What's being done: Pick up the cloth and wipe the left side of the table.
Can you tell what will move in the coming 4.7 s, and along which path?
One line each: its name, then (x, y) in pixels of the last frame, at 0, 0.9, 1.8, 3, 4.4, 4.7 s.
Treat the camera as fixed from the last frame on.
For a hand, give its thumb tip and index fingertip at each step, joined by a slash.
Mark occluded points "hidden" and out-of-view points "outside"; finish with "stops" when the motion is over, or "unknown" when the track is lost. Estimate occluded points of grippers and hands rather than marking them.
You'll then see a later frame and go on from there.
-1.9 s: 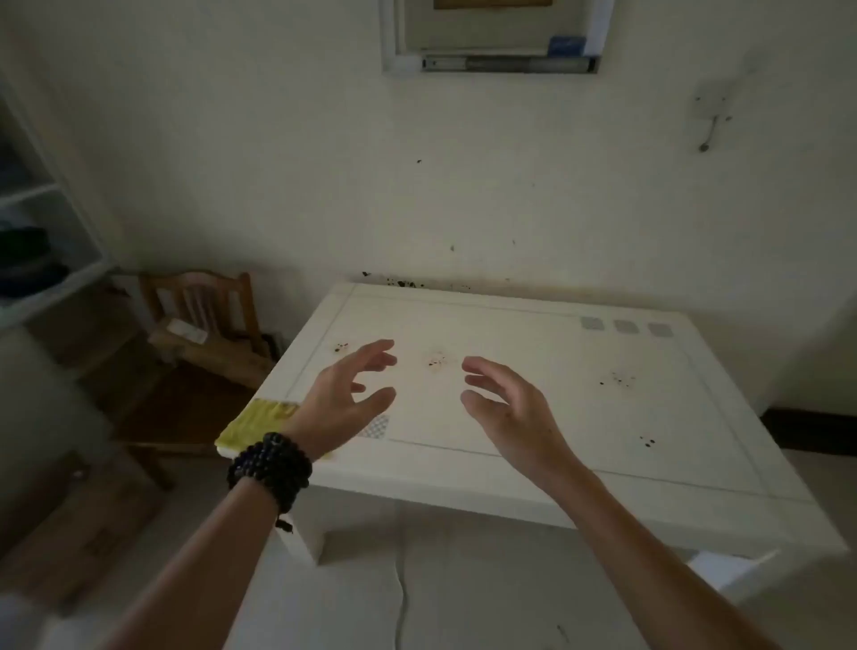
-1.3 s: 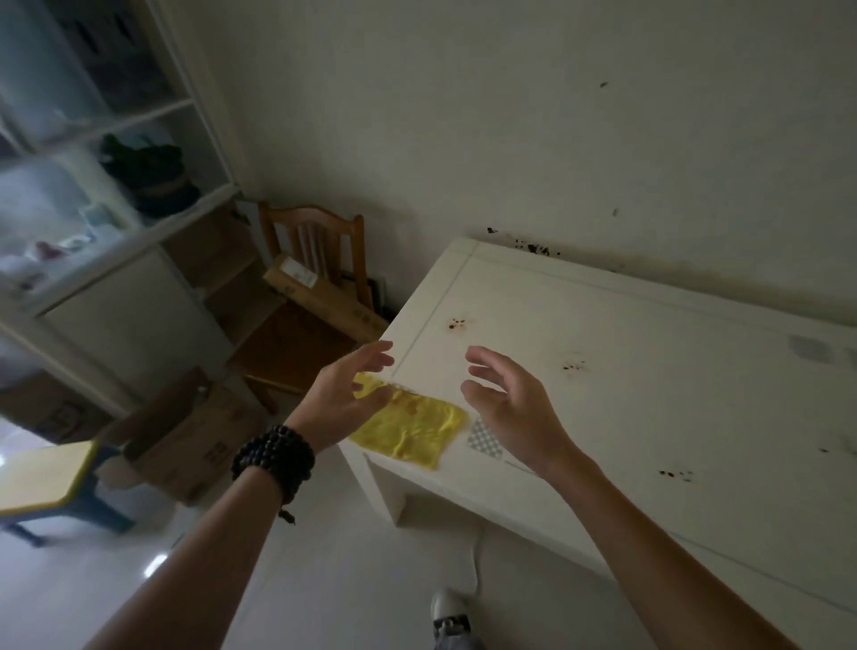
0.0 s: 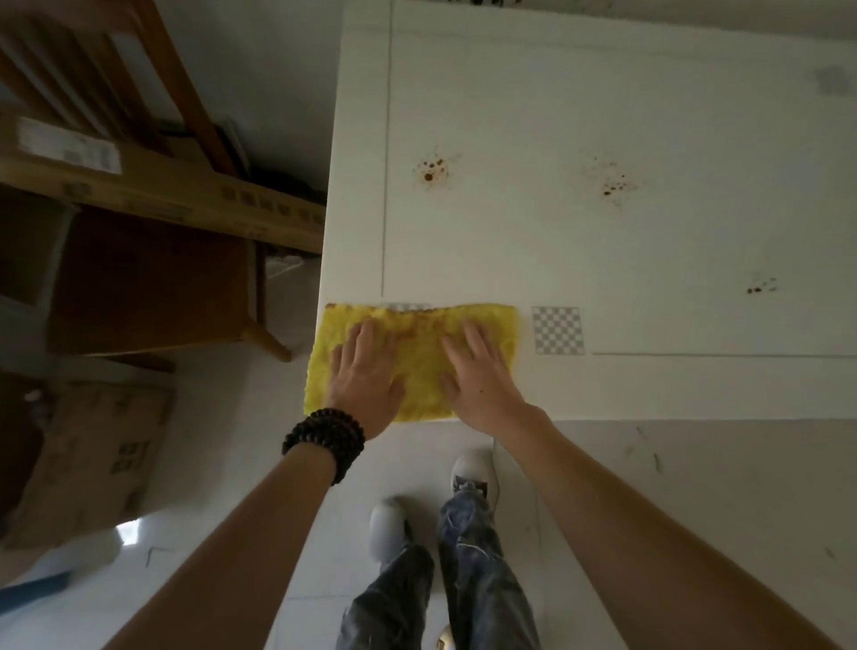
yellow cloth: (412, 362) (422, 274) (430, 107) (436, 85) (446, 149) (454, 74)
left hand: (395, 379)/(388, 336) (416, 277)/(394, 245) (418, 112)/(401, 90) (425, 93)/(419, 70) (435, 152)/(426, 129) (443, 80)/(434, 55)
right hand: (444, 370)/(446, 331) (443, 277)/(450, 243) (445, 117)/(446, 92) (447, 95)/(444, 71) (460, 151)/(461, 125) (465, 83)/(468, 60)

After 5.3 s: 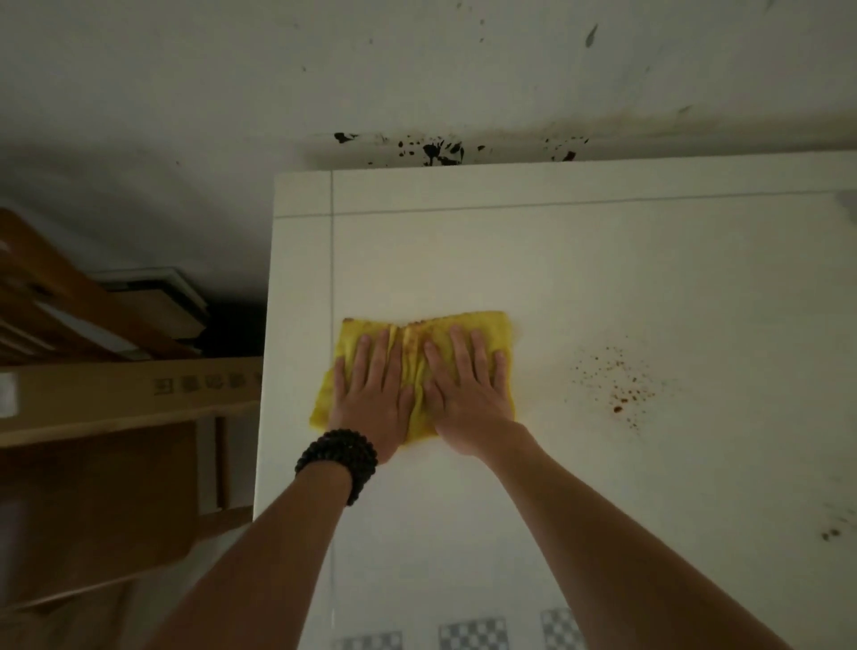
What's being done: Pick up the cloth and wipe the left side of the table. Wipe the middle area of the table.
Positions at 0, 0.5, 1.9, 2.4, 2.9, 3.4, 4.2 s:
yellow cloth: (415, 378) (417, 498) (458, 464) (550, 562) (593, 403) (609, 314) (630, 525)
left hand: (406, 387)/(390, 344) (405, 515)/(386, 462) (449, 475)/(426, 423) (541, 574)/(512, 510) (586, 404)/(563, 355) (615, 320)/(599, 282) (621, 539)/(601, 483)
right hand: (429, 380)/(431, 339) (433, 503)/(435, 449) (475, 468)/(477, 419) (576, 571)/(586, 516) (615, 413)/(620, 371) (623, 321)/(616, 290) (653, 540)/(654, 488)

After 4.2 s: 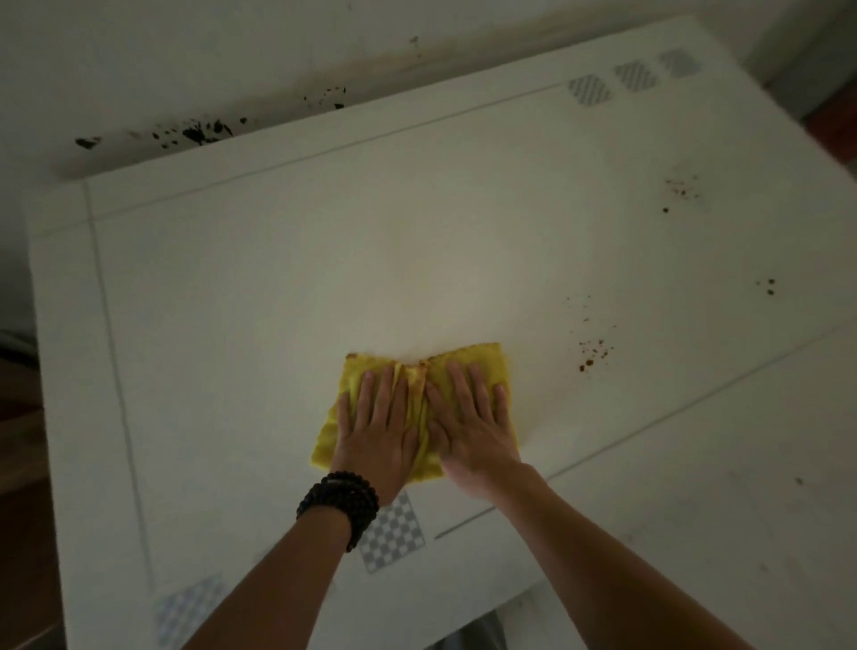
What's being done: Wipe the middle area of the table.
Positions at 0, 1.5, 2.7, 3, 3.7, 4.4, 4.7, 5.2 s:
yellow cloth: (418, 413) (418, 327) (417, 228) (421, 279) (524, 462) (592, 294) (594, 279) (580, 381)
left hand: (412, 427)/(396, 388) (409, 337)/(393, 304) (412, 232)/(396, 202) (411, 283)/(392, 250) (519, 470)/(494, 417) (595, 293)/(587, 258) (595, 281)/(590, 250) (571, 389)/(564, 347)
right hand: (433, 418)/(431, 375) (435, 325)/(434, 290) (432, 226)/(432, 200) (437, 277)/(438, 246) (548, 469)/(557, 426) (603, 303)/(605, 272) (607, 288)/(607, 259) (600, 392)/(605, 355)

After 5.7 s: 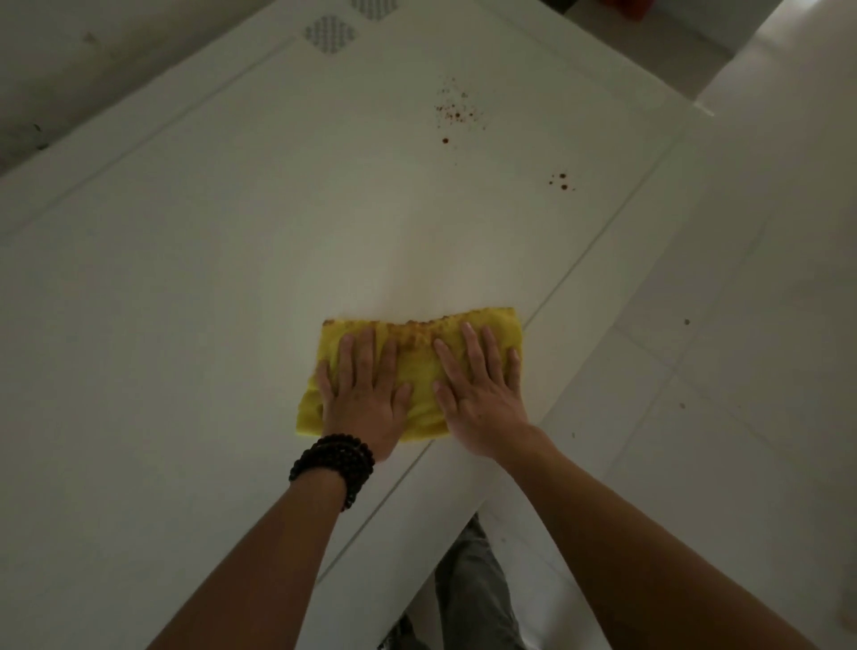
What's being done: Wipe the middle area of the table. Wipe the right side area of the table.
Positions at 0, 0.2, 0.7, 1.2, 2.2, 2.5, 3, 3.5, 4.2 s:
yellow cloth: (415, 375) (415, 306) (414, 215) (433, 391) (506, 230) (539, 241) (565, 255) (541, 195) (539, 199)
left hand: (406, 383)/(385, 341) (405, 308)/(390, 271) (408, 218)/(392, 187) (426, 400)/(407, 353) (503, 226)/(483, 195) (537, 248)/(507, 222) (483, 250)/(468, 226) (494, 244)/(461, 227) (480, 247)/(462, 223)
right hand: (437, 380)/(441, 337) (435, 309)/(442, 272) (432, 218)/(438, 186) (453, 394)/(459, 350) (523, 233)/(516, 203) (560, 235)/(551, 205) (548, 248)/(566, 212) (516, 196)/(522, 157) (509, 204)/(507, 167)

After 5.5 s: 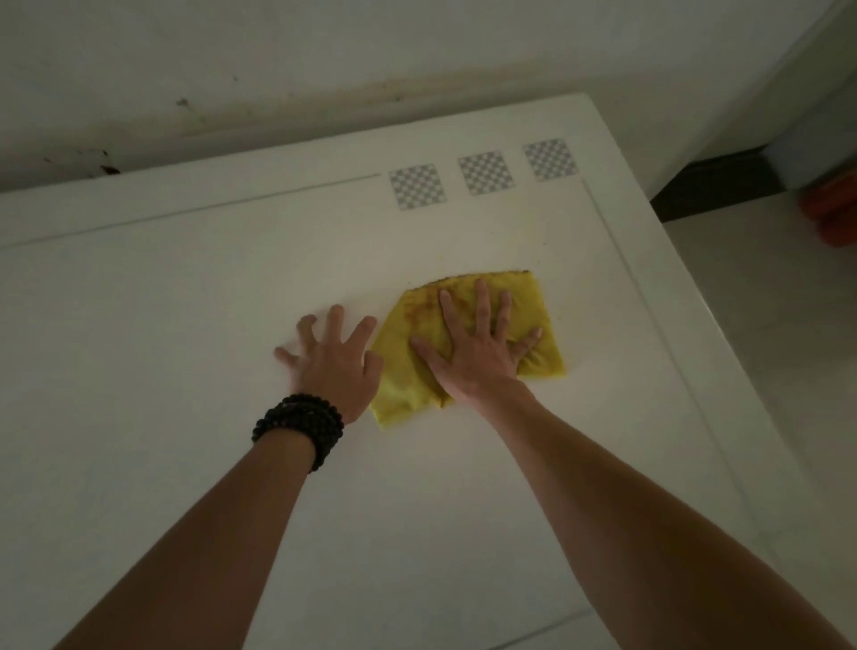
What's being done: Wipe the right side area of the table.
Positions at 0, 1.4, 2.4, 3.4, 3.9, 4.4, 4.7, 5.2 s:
yellow cloth: (463, 340) (465, 383) (449, 324) (518, 346) (509, 275) (483, 265) (482, 255) (476, 284)
left hand: (367, 353)/(368, 324) (398, 401)/(366, 309) (394, 402)/(363, 312) (433, 347)/(412, 243) (428, 341)/(415, 238) (429, 339)/(398, 242) (428, 338)/(399, 241) (428, 330)/(399, 239)
right hand: (413, 339)/(445, 291) (421, 386)/(441, 334) (406, 325)/(426, 279) (496, 338)/(526, 295) (483, 276)/(509, 231) (451, 259)/(475, 218) (440, 256)/(461, 214) (434, 292)/(447, 244)

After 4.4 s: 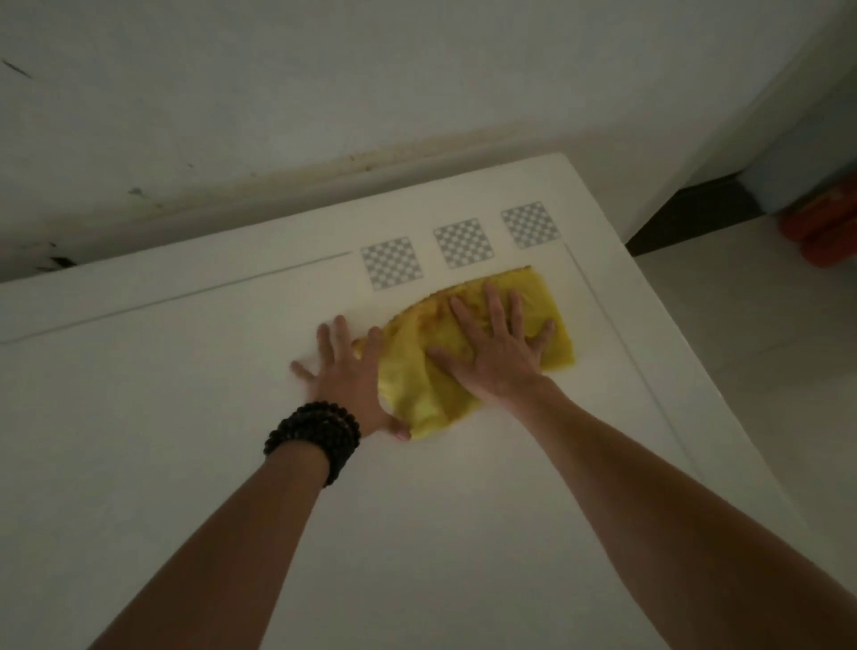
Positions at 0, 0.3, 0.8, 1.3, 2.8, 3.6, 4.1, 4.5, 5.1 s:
yellow cloth: (466, 347) (464, 336) (460, 372) (463, 376) (424, 327) (308, 533) outside outside outside
left hand: (411, 437)/(373, 328) (410, 437)/(374, 327) (409, 428)/(374, 325) (409, 436)/(372, 328) (364, 476)/(341, 357) (92, 604)/(76, 540) outside outside outside
right hand: (431, 346)/(455, 295) (419, 343)/(440, 292) (414, 384)/(426, 328) (423, 393)/(429, 338) (379, 333)/(394, 284) (259, 595)/(260, 501) outside outside outside

